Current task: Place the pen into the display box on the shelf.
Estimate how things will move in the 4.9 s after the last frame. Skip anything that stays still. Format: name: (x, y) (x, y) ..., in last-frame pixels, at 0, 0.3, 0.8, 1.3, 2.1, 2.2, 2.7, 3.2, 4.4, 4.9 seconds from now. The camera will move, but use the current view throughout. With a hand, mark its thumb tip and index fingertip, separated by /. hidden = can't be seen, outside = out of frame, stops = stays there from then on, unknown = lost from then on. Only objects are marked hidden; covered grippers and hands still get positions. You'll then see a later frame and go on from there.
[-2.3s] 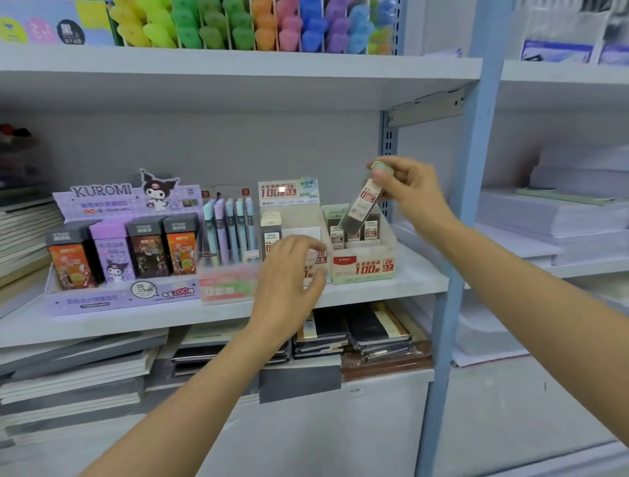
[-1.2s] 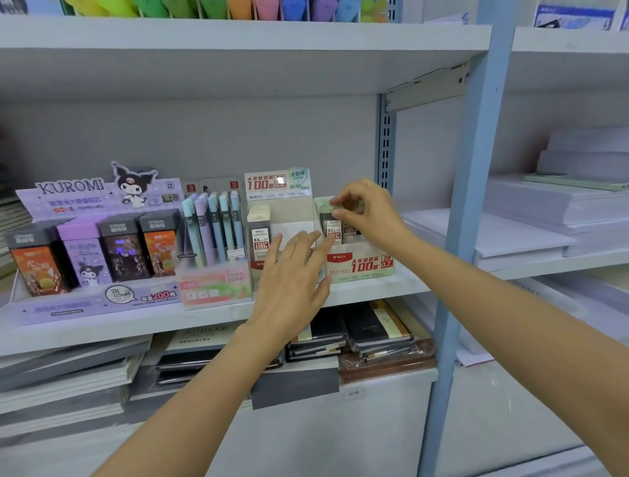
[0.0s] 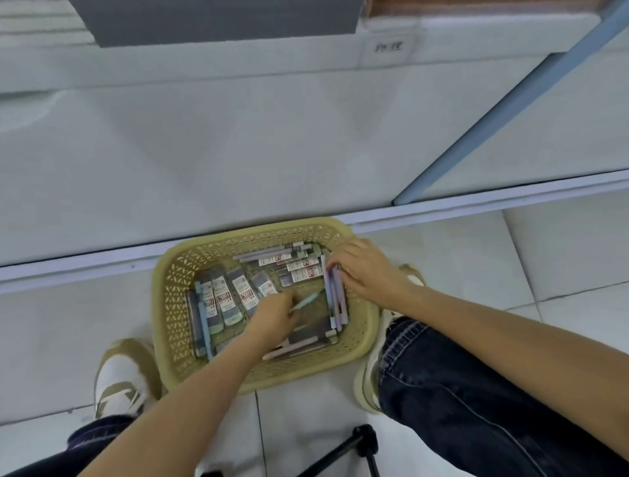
purple gradient pen: (337, 297) (337, 297) (308, 299) (286, 289) (234, 297) (230, 302) hidden hidden hidden hidden
pink pen with pale green end: (343, 297) (343, 297) (316, 292) (295, 285) (253, 291) (229, 286) hidden hidden hidden hidden
mint green pen: (300, 304) (273, 289) (248, 289) (244, 280) (91, 279) (6, 287) hidden hidden hidden hidden
blue pen: hidden hidden hidden hidden (159, 259) (126, 251) hidden hidden hidden hidden
left hand: (297, 308)/(298, 302) (265, 302)/(267, 308) (243, 303)/(249, 308) (257, 285)/(260, 293) (170, 223)/(181, 247) (154, 212)/(151, 249) unknown
right hand: (337, 272)/(328, 267) (346, 292)/(316, 274) (299, 293)/(324, 270) (276, 293)/(286, 276) (232, 277)/(233, 286) (221, 273)/(220, 277) unknown

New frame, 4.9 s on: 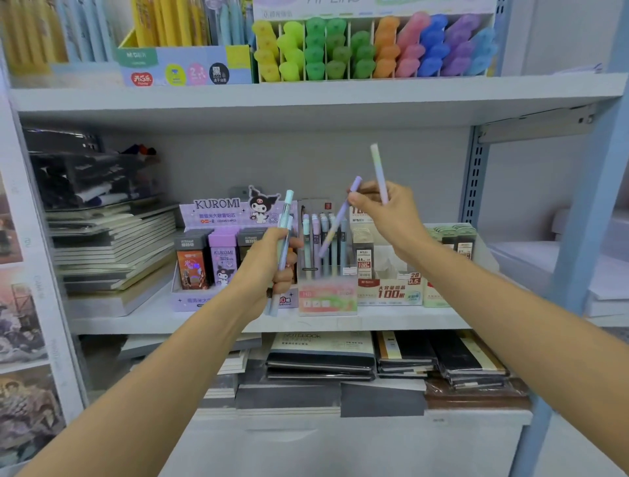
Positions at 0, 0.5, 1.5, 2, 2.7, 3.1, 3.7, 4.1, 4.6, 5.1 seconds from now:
purple gradient pen: (339, 217) (331, 249) stops
pink pen with pale green end: (382, 185) (357, 209) (357, 218) (357, 206) (338, 248) stops
mint green pen: (283, 228) (292, 235) (277, 218) (292, 229) (290, 239) (292, 241) (326, 236) (337, 223) (352, 236) (346, 249)
blue pen: (283, 254) (287, 264) hidden hidden (286, 265) (291, 264) (313, 269) (300, 277) (295, 271) (299, 268)
lavender pen with light blue cap: (276, 258) (279, 259) (279, 259) (278, 259) (274, 260) (276, 261) (294, 262) (289, 267) (281, 262) (283, 268)
left hand: (288, 233)/(300, 246) (293, 239)/(304, 248) (305, 224)/(296, 235) (307, 236)/(307, 247) (291, 241)/(305, 252) (295, 245)/(308, 250) (320, 250)/(325, 260) (315, 252)/(324, 266) (299, 256)/(309, 265) (300, 260)/(309, 264)
right hand: (350, 197)/(350, 193) (335, 228)/(338, 221) (383, 222)/(370, 211) (382, 184)/(372, 171) (340, 222)/(340, 211) (337, 211)/(334, 208) (349, 209)/(342, 200) (365, 196)/(356, 184) (363, 207)/(354, 202) (342, 221)/(337, 212)

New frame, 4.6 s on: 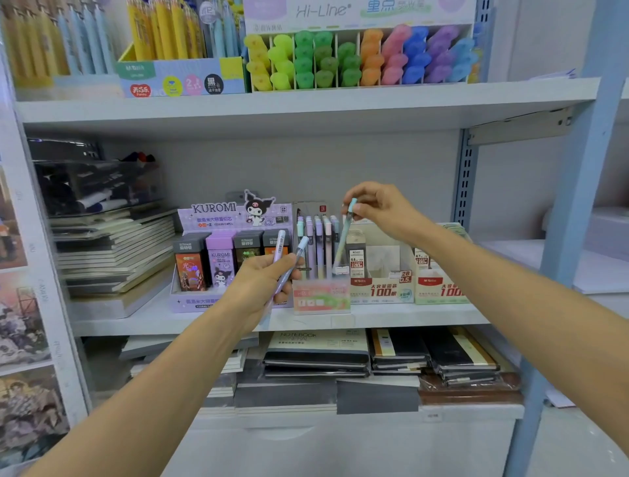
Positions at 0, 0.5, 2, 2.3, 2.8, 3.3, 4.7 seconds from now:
mint green pen: (344, 236) (339, 249) (335, 253) stops
blue pen: (289, 270) (293, 268) (301, 236) (317, 233) (305, 249) (304, 255) (310, 252)
lavender pen with light blue cap: (275, 263) (278, 268) (263, 268) (251, 268) (264, 268) (265, 269) (303, 237)
left hand: (293, 256)/(303, 265) (294, 260)/(303, 264) (283, 252)/(294, 263) (265, 262)/(278, 263) (271, 263)/(285, 260) (275, 264)/(287, 262) (284, 229)/(290, 225)
right hand: (354, 208)/(345, 204) (334, 222)/(329, 213) (322, 197)/(323, 201) (331, 188)/(336, 190) (298, 220)/(302, 215) (293, 216)/(308, 223) (334, 245)/(333, 259)

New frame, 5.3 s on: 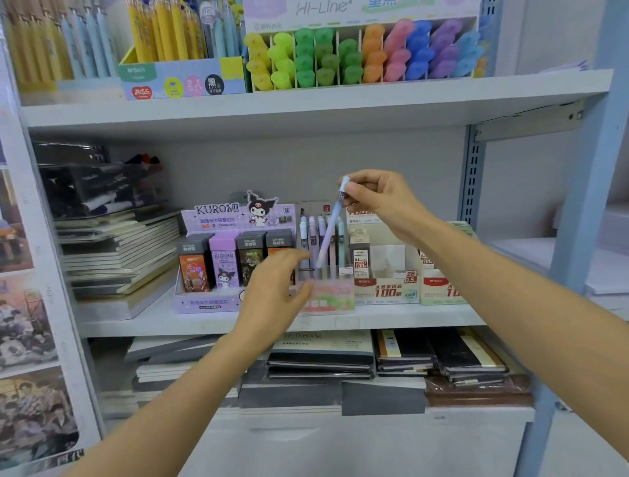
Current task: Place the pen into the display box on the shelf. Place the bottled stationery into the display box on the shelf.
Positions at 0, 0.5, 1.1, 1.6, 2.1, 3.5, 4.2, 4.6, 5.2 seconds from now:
lavender pen with light blue cap: (330, 226) (321, 247) (313, 252) hidden hidden hidden hidden hidden hidden
gray pen: hidden hidden hidden hidden outside outside outside outside (324, 410)
gray pen: hidden hidden hidden hidden outside outside outside outside (321, 438)
pale pink pen: hidden hidden hidden outside outside outside outside outside (277, 450)
green-capped pencil lead case: hidden hidden hidden hidden hidden outside outside outside (293, 420)
left hand: (310, 280)/(310, 252) (303, 301)/(310, 261) (301, 303)/(310, 260) outside outside outside outside outside (304, 423)/(307, 439)
right hand: (348, 189)/(340, 185) (332, 218)/(326, 215) (315, 232)/(309, 227) (308, 446)/(312, 465) outside outside outside outside (341, 381)/(342, 367)

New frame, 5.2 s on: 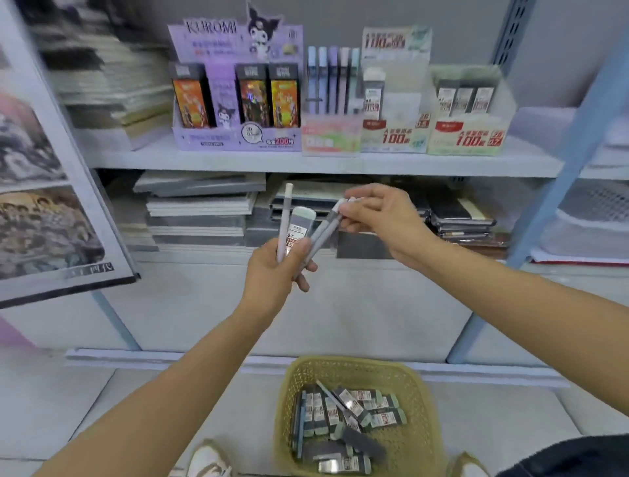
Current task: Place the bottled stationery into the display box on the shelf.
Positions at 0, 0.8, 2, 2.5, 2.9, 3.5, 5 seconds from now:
gray pen: (324, 228) (341, 83) (351, 80) hidden hidden hidden hidden
gray pen: (320, 242) (283, 64) (321, 53) (347, 71) (343, 82) hidden hidden
pale pink pen: (284, 223) (234, 43) (262, 56) (268, 53) (272, 60) (312, 72) (357, 69)
green-capped pencil lead case: (296, 236) (256, 64) (280, 73) (287, 83) (291, 87) (328, 96) (297, 95)
left hand: (305, 238)/(307, 253) (264, 72)/(276, 97) (288, 75)/(298, 98) (284, 75)/(298, 104) (286, 79)/(302, 107) (324, 89)/(329, 118) (312, 118)/(308, 103)
right hand: (342, 207)/(343, 198) (344, 39)/(351, 41) (352, 7)/(343, 12) (351, 28)/(361, 31) (338, 40)/(348, 46) (324, 35)/(319, 35) (365, 30)/(359, 26)

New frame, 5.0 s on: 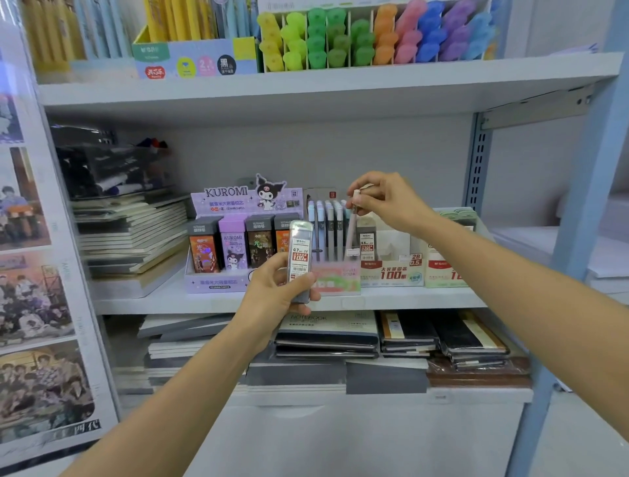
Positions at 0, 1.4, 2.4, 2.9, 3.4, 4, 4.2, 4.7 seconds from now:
green-capped pencil lead case: (300, 260) (441, 206) (451, 236) (455, 241) hidden hidden hidden hidden
left hand: (314, 274)/(310, 259) (404, 259)/(399, 240) (425, 286)/(440, 242) (385, 347)/(395, 329) outside outside outside outside
right hand: (355, 197)/(350, 194) (451, 183)/(442, 179) (448, 223)/(447, 214) (423, 267)/(412, 271) outside outside outside outside/(352, 468)

